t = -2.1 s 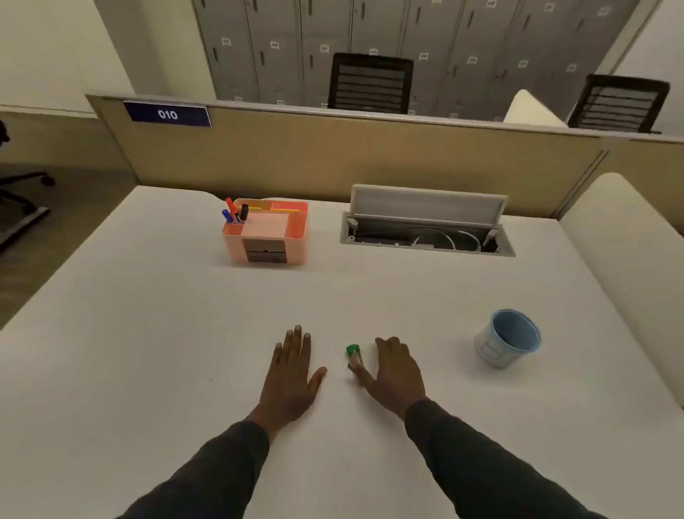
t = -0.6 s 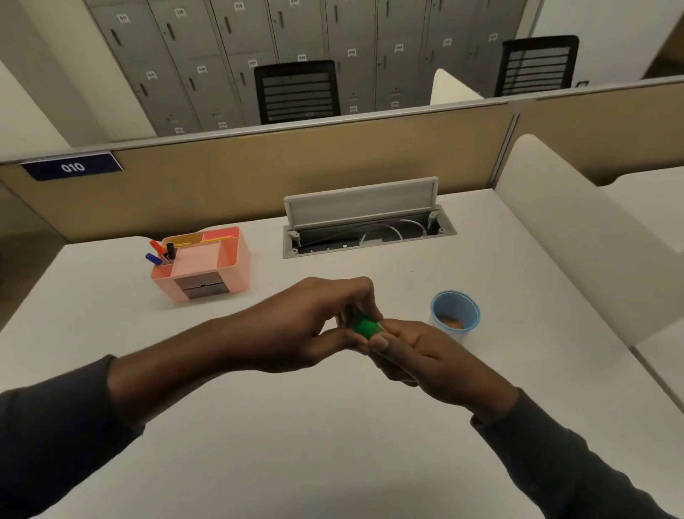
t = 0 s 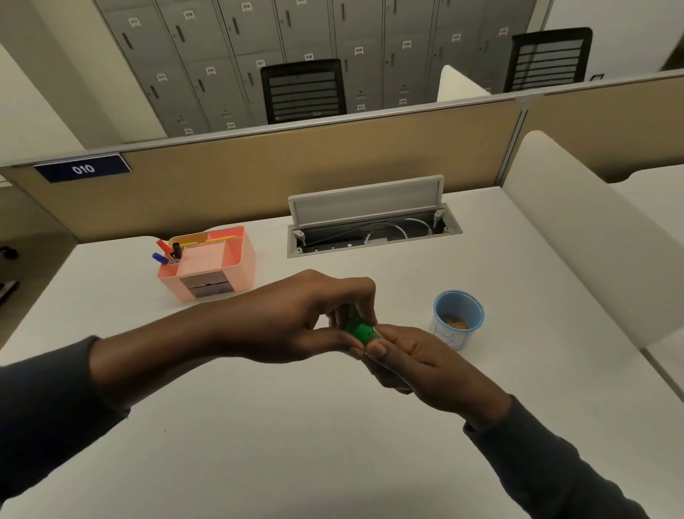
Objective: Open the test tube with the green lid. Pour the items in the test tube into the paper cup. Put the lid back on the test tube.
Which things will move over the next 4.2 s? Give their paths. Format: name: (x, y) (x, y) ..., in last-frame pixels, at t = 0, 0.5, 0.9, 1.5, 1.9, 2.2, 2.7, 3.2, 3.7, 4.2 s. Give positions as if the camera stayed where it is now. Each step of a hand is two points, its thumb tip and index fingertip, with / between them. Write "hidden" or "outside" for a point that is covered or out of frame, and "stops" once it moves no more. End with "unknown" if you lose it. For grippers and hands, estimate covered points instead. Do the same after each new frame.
clear plastic test tube: (376, 338) (376, 331) (380, 322) (482, 296) (474, 299) (473, 301) (475, 298) (424, 323) (384, 346) (416, 311)
green test tube lid: (362, 331) (356, 317) (355, 303) (361, 333) (372, 345) (373, 347) (376, 347) (370, 339) (349, 348) (329, 356)
left hand: (366, 339)/(370, 319) (358, 329)/(363, 304) (354, 308)/(359, 299) (353, 329)/(364, 330) (365, 342)/(376, 344) (366, 344)/(376, 345) (368, 344)/(379, 346) (363, 338)/(372, 334) (352, 355)/(351, 341) (331, 364)/(330, 350)
right hand: (365, 338)/(370, 365) (368, 330)/(362, 355) (384, 327)/(369, 328) (478, 302)/(485, 289) (482, 308)/(475, 290) (486, 305)/(473, 293) (487, 299)/(478, 285) (443, 326)/(435, 317) (401, 352)/(393, 334) (436, 314)/(435, 302)

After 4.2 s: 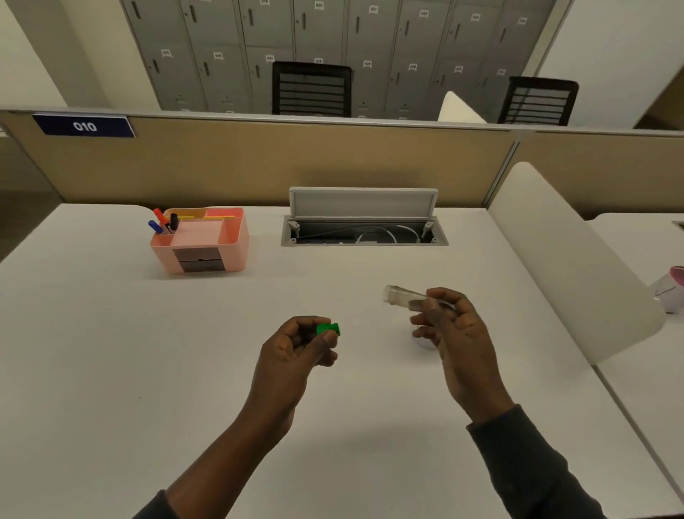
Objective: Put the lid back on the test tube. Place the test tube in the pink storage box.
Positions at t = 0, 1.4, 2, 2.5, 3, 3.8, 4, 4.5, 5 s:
clear plastic test tube: (410, 300) (428, 304) (366, 323) (346, 333) (331, 337) (325, 348) (329, 347) (308, 346) (292, 349)
green test tube lid: (327, 330) (363, 332) (337, 324) (317, 323) (305, 325) (298, 336) (299, 341) (287, 313) (279, 315)
left hand: (329, 337)/(329, 325) (366, 338)/(366, 327) (344, 332)/(340, 314) (324, 332)/(324, 308) (307, 335)/(312, 310) (302, 346)/(305, 319) (304, 349)/(307, 318) (335, 397)/(294, 300) (306, 381)/(283, 303)
right hand: (429, 302)/(428, 293) (448, 302)/(443, 289) (388, 323)/(382, 309) (365, 310)/(364, 357) (342, 329)/(343, 361) (329, 321)/(326, 363) (326, 316)/(332, 381) (321, 307)/(284, 361) (302, 315)/(266, 352)

